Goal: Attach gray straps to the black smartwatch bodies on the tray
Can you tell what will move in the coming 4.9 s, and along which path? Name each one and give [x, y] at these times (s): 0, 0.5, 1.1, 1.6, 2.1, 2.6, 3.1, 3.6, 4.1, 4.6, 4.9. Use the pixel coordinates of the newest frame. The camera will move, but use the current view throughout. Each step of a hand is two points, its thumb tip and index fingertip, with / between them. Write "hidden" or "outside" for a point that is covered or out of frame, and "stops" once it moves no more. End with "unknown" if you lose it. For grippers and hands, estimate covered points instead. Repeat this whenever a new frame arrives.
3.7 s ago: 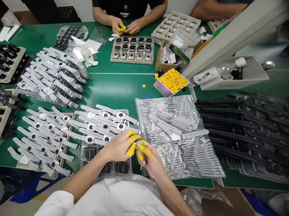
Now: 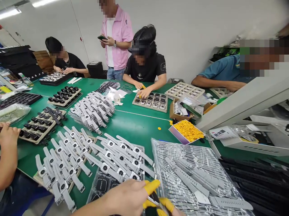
smartwatch with gray straps: [154, 201] [139, 212] [122, 200] [130, 195] [136, 192] stops
black smartwatch body: hidden hidden hidden hidden hidden [117, 186] [124, 165] [152, 183] [153, 181] stops
gray watch strap pair: hidden hidden hidden hidden hidden [189, 182] [188, 203] [154, 198] [155, 192] stops
left hand: [147, 205]/[156, 186] [128, 209]/[142, 205] [107, 193]/[127, 188] [111, 180]/[118, 182] [114, 186]/[115, 184] [114, 188]/[118, 185] [126, 170]/[126, 166] [146, 185]/[160, 184] [148, 182]/[159, 179] [149, 184]/[158, 181] [149, 186]/[157, 180]

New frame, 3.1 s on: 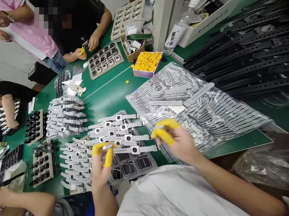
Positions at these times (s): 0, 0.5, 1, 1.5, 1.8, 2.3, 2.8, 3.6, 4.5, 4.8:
black smartwatch body: [107, 147] [136, 139] [136, 137] [136, 137] [136, 136] [109, 131] [135, 137] [137, 137] [138, 139] [140, 140]
gray watch strap pair: [158, 133] [141, 150] [142, 145] [142, 143] [143, 143] [129, 137] [140, 143] [142, 143] [143, 145] [147, 150]
left hand: [111, 149]/[111, 145] [135, 142]/[142, 133] [134, 140]/[139, 131] [135, 141]/[140, 132] [137, 142]/[139, 132] [111, 130]/[109, 130] [136, 140]/[139, 130] [135, 142]/[140, 131] [137, 144]/[143, 132] [140, 144]/[145, 134]
right hand: [158, 128]/[159, 129] [135, 145]/[139, 151] [137, 138]/[140, 143] [137, 137]/[142, 143] [138, 137]/[141, 143] [138, 142]/[142, 148] [133, 141]/[138, 148] [138, 137]/[141, 142] [138, 138]/[143, 144] [138, 139]/[145, 145]

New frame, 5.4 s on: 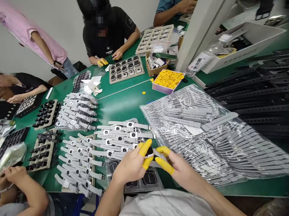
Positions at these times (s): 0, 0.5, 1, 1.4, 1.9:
black smartwatch body: [149, 153] [129, 172] [129, 165] stops
gray watch strap pair: [158, 156] [142, 174] [142, 170] stops
black smartwatch body: hidden [116, 185] [116, 185] [115, 182] [104, 166]
left hand: [148, 159]/[154, 142] [103, 172]/[113, 169] [111, 172]/[112, 166] [113, 172]/[113, 168] [101, 169]/[105, 163]
right hand: [156, 158]/[156, 160] [148, 175]/[146, 172] [167, 150]/[165, 144] [193, 128]/[197, 122] [204, 127]/[201, 125]

